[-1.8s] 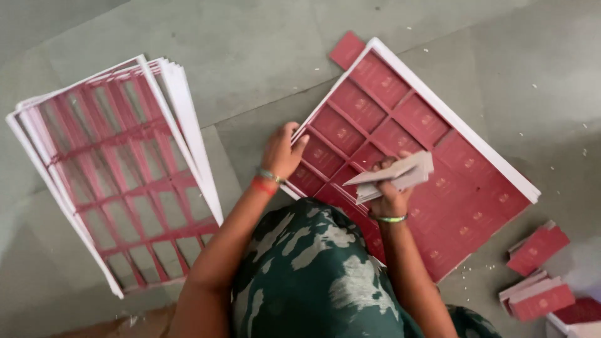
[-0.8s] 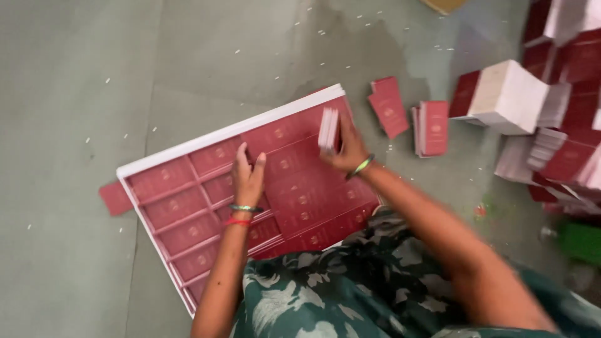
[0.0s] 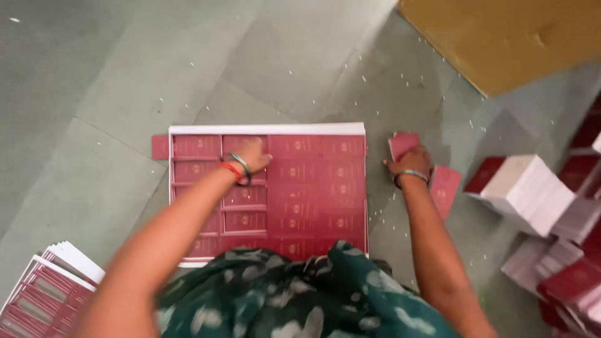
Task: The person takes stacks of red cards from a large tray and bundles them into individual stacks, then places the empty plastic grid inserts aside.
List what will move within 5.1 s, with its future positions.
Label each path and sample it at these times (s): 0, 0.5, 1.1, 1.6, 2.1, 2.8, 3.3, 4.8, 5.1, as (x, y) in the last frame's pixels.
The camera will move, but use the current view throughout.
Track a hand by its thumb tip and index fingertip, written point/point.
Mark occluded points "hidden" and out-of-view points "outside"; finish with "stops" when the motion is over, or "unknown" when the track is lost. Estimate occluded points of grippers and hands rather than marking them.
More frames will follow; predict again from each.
stack of red die-cut card sheets: (269, 192) (269, 192) (258, 190) (260, 188) (256, 180) (269, 196) (251, 197) (254, 196) (257, 196)
bunch of red cards: (405, 147) (386, 152) stops
left hand: (270, 156)/(258, 148) (267, 151)/(252, 139) (268, 165)/(249, 149) (268, 185)/(250, 164) (256, 152)/(246, 140) (273, 133)/(271, 138) (270, 132)/(276, 138) (261, 128)/(264, 147) (261, 129)/(264, 148)
right hand: (384, 162)/(416, 149) (347, 146)/(362, 136) (313, 129)/(313, 109) (302, 133)/(295, 120) (293, 130)/(288, 114) (282, 158)/(280, 137) (293, 166)/(293, 148) (265, 170)/(268, 137) (279, 153)/(274, 137)

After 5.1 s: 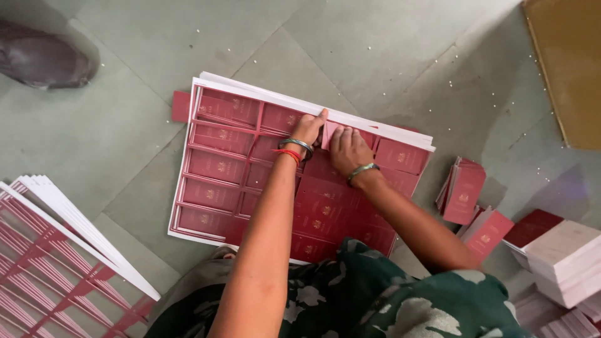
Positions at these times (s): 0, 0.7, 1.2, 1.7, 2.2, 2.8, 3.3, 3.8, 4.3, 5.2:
stack of red die-cut card sheets: (299, 177) (298, 171) (297, 170) (301, 166) (299, 169) (300, 169) (301, 171) (301, 173) (301, 165) (294, 161)
bunch of red cards: (340, 138) (377, 165) (349, 161) (353, 159) (354, 172) (335, 170) (327, 165) (335, 185) (386, 189) (330, 171)
left hand: (327, 110)/(323, 130) (327, 110)/(330, 127) (322, 125)/(312, 120) (314, 136)/(310, 143) (312, 136)/(306, 149) (312, 140)/(306, 158) (313, 141)/(308, 160) (313, 142)/(319, 159) (316, 136)/(318, 151) (296, 172)/(292, 174)
right hand: (341, 143)/(343, 125) (388, 166)/(389, 156) (345, 160)/(341, 139) (349, 158)/(347, 135) (352, 182)/(348, 160) (326, 180)/(335, 153) (322, 177)/(326, 146) (321, 192)/(311, 173) (379, 193)/(390, 170) (333, 191)/(331, 158)

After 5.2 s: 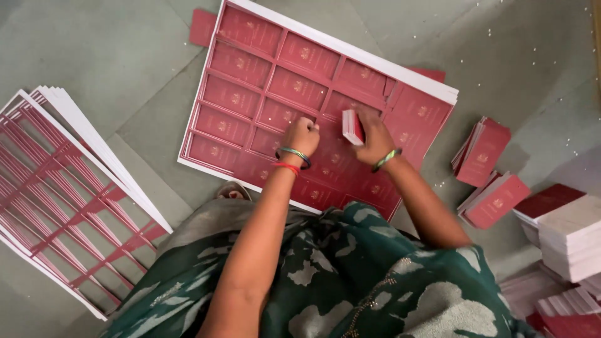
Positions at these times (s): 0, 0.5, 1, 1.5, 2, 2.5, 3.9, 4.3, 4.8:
stack of red die-cut card sheets: (316, 113) (317, 123) (316, 124) (316, 138) (316, 131) (306, 135) (321, 124) (324, 123) (316, 127)
bunch of red cards: (354, 127) (329, 164) (331, 163) (336, 155) (397, 160) (500, 145) (491, 162) stops
left hand: (318, 125)/(313, 127) (325, 116)/(317, 134) (323, 121)/(318, 140) (324, 127)/(322, 146) (320, 120)/(324, 141) (324, 119)/(327, 138) (314, 149)/(308, 165) stops
right hand: (355, 148)/(358, 113) (330, 173)/(337, 144) (326, 177)/(336, 144) (339, 154)/(342, 131) (375, 180)/(383, 150) (464, 143)/(512, 134) (329, 159)/(332, 156) (326, 171)/(333, 152) (330, 167)/(333, 150)

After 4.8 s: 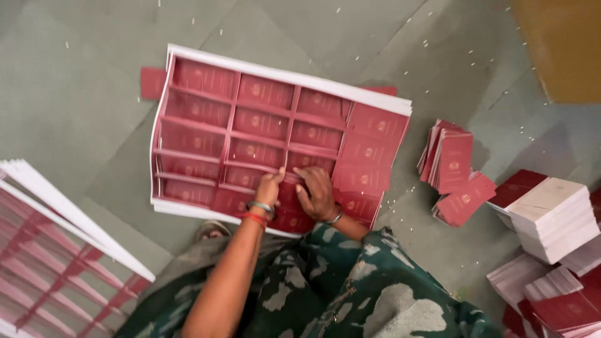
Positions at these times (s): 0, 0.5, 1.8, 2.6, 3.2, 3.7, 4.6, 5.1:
bunch of red cards: hidden hidden hidden (294, 187) (294, 190) (296, 196) (308, 198) (336, 198)
left hand: (280, 166)/(281, 181) (281, 164)/(289, 177) (285, 158)/(284, 174) (284, 159)/(289, 174) (284, 159)/(286, 176) (287, 157)/(284, 175) (293, 158)/(290, 177) (296, 163)/(292, 175)
right hand: (298, 185)/(297, 168) (287, 175)/(294, 176) (310, 160)/(309, 145) (284, 201)/(291, 169) (283, 202)/(290, 173) (286, 206)/(293, 183) (290, 207)/(304, 186) (337, 199)/(335, 183)

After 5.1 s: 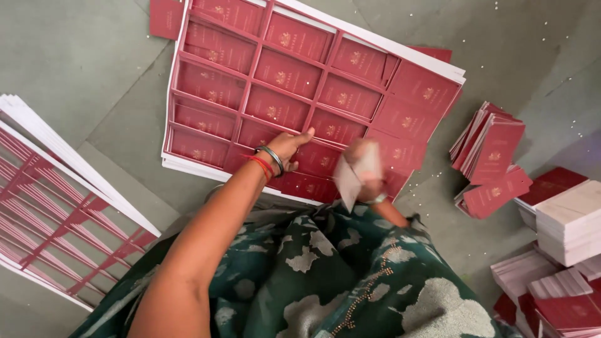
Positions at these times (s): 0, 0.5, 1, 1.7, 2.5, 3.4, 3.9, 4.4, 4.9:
stack of red die-cut card sheets: (310, 103) (311, 102) (313, 101) (318, 105) (325, 126) stops
bunch of red cards: (357, 173) (383, 169) (330, 170) (337, 184) (420, 173) (406, 175) (469, 185) (549, 219) (584, 227)
left hand: (314, 132)/(309, 145) (317, 135)/(313, 144) (313, 132)/(309, 145) (314, 134)/(310, 148) (390, 138)/(394, 119) (370, 135)/(372, 105) (408, 137)/(403, 120) (385, 76)/(380, 59) (394, 67)/(377, 49)
right hand: (359, 174)/(357, 157) (387, 163)/(372, 147) (317, 192)/(323, 154) (316, 182)/(331, 164) (412, 137)/(414, 117) (365, 161)/(376, 141) (408, 167)/(404, 154) (500, 216)/(512, 213) (423, 91)/(476, 82)

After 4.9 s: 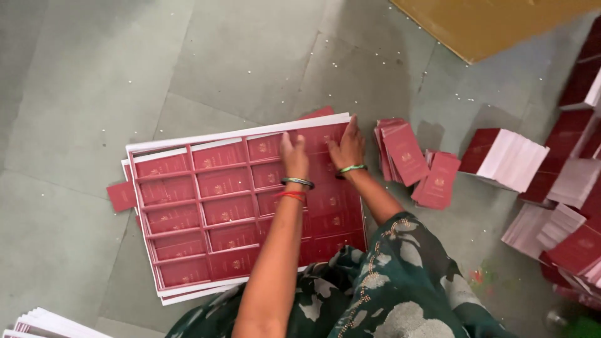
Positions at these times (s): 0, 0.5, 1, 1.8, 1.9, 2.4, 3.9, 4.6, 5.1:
bunch of red cards: hidden hidden hidden hidden hidden hidden (311, 122) (350, 133) (338, 191)
left hand: (299, 136)/(284, 131) (290, 142)/(290, 137) (303, 146)/(295, 137) (301, 129)/(310, 141) (299, 130)/(310, 143) (315, 136)/(319, 154) (318, 167)/(313, 157) (307, 159)/(295, 141) (333, 203)/(334, 204)
right hand: (329, 140)/(359, 116) (343, 134)/(359, 115) (360, 123)/(362, 121) (334, 140)/(341, 121) (331, 144)/(336, 128) (332, 147)/(334, 129) (327, 135)/(307, 107) (344, 143)/(340, 115) (331, 217)/(340, 169)

